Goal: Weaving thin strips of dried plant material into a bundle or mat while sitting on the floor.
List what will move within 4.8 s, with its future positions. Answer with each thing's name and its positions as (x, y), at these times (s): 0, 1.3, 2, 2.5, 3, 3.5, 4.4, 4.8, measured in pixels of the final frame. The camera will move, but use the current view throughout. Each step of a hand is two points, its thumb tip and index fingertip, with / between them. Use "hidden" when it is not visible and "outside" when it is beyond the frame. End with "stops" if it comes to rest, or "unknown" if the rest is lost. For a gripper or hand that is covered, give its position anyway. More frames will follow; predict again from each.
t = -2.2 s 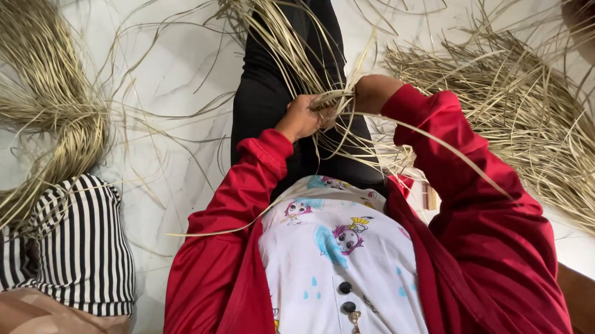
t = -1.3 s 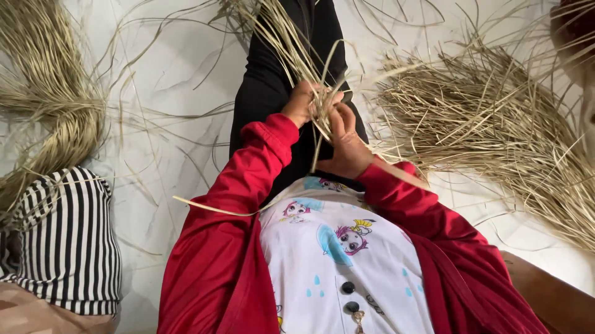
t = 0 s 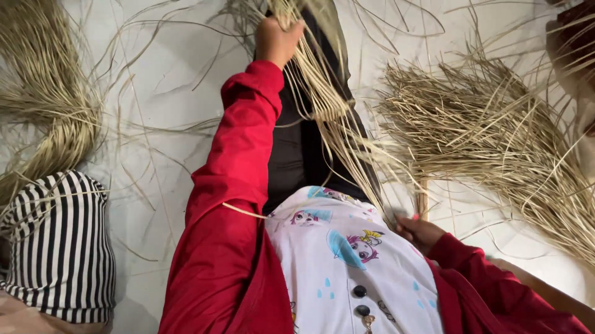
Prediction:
partly woven bundle of dried strips: (329, 111) (341, 101) (327, 136) (319, 104) (319, 104) (324, 113) (322, 107) (322, 107)
left hand: (299, 23)/(291, 34) (326, 102)/(323, 103) outside/(310, 1) (298, 12)/(284, 25) (310, 98)/(306, 98) (311, 110)/(311, 117) (302, 97)/(295, 92) (290, 74)/(289, 73)
right hand: (400, 215)/(399, 230) (324, 127)/(321, 128) (316, 155)/(315, 166) (306, 121)/(307, 128) (303, 128)/(306, 138) (419, 198)/(426, 199) (440, 41)/(438, 26) (452, 22)/(447, 26)

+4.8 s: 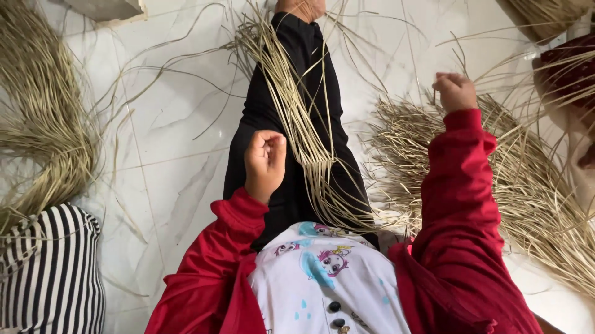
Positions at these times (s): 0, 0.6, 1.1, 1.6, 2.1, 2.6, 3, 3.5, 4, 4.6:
single dried plant strip: (437, 95) (358, 155) (336, 112) (319, 110) (296, 128) (284, 138) (260, 135) (368, 158) (310, 160) (317, 156)
left hand: (285, 140)/(284, 139) (362, 158)/(339, 157) (223, 125)/(221, 132) (312, 118)/(315, 116) (262, 96)/(283, 102) (239, 98)/(243, 93) (161, 94)/(160, 83) (270, 138)/(268, 133) (302, 163)/(299, 151) (309, 159)/(310, 157)
right hand: (436, 85)/(431, 88) (355, 153)/(355, 153) (457, 90)/(453, 92) (333, 104)/(325, 99) (321, 158)/(317, 159) (346, 180)/(338, 188) (386, 187)/(382, 185) (375, 160)/(362, 160) (323, 163)/(324, 161) (324, 157)/(330, 156)

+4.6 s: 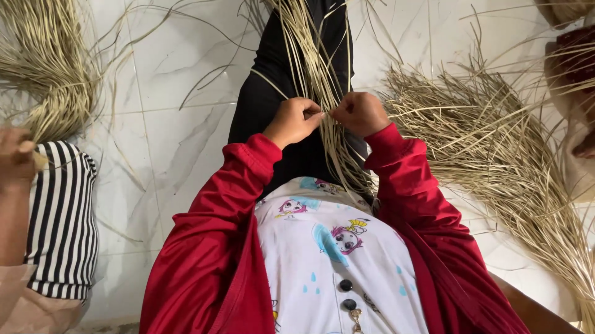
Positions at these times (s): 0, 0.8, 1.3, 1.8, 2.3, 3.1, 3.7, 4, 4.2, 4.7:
partly woven bundle of dried strips: (330, 117) (343, 115) (340, 118) (338, 113) (340, 114) (337, 110) (338, 110) (337, 111) (337, 109) (342, 111)
single dried plant strip: (326, 113) (344, 111) (340, 114) (330, 109) (332, 110) (330, 106) (333, 116) (332, 110) (332, 106) (335, 115)
left hand: (318, 116)/(319, 114) (327, 112)/(328, 112) (326, 114)/(328, 115) (327, 114)/(329, 114) (328, 115)/(329, 113) (326, 113)/(327, 113) (323, 111)/(328, 111) stops
right hand: (333, 115)/(340, 116) (385, 109)/(383, 107) (323, 131)/(330, 142) (335, 104)/(331, 113) (340, 108)/(342, 106) (334, 105)/(334, 104) (335, 129)/(332, 121) (337, 110)/(336, 103) (328, 108)/(331, 105) (338, 124)/(335, 121)

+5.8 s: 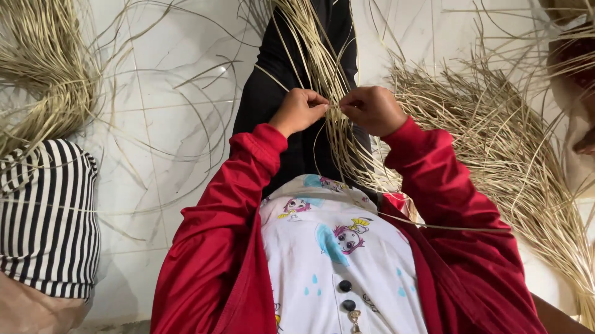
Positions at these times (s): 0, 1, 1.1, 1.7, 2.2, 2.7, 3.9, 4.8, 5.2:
right hand: (343, 113)/(344, 107) (334, 109)/(331, 113) (328, 115)/(327, 118) (332, 126)/(338, 131) (335, 121)/(340, 129) (338, 94)/(336, 102) (334, 126)/(338, 126) (338, 108)/(340, 108) (337, 102)/(342, 102)

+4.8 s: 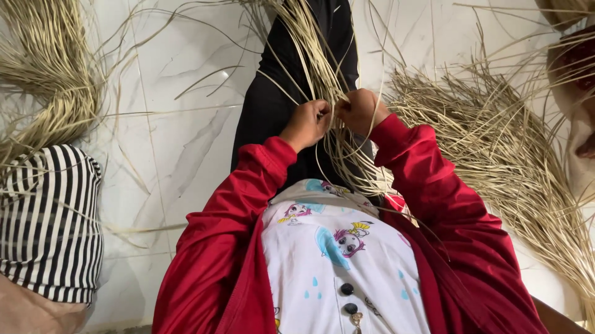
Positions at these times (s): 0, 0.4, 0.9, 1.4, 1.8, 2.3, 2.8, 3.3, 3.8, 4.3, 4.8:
right hand: (340, 113)/(342, 113) (339, 107)/(344, 107) (339, 112)/(342, 109) (340, 136)/(336, 130) (331, 129)/(345, 136) (336, 112)/(338, 110) (338, 134)/(346, 131) (340, 131)/(337, 140) (344, 118)/(351, 116) (345, 132)/(347, 126) (340, 138)/(341, 144)

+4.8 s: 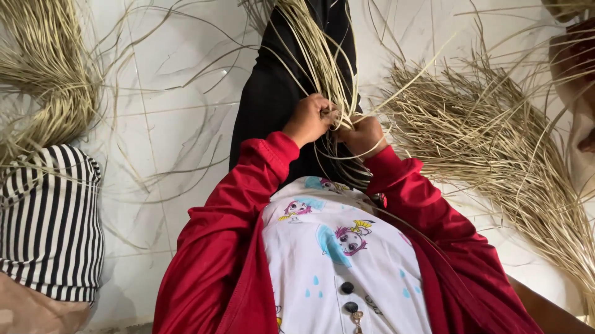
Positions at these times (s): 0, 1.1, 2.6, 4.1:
left hand: (336, 120)/(332, 113) (342, 120)/(337, 116) (344, 114)/(340, 109) (348, 111)/(343, 108)
right hand: (338, 134)/(339, 140) (343, 138)/(344, 132) (350, 111)/(359, 111) (350, 132)/(352, 129)

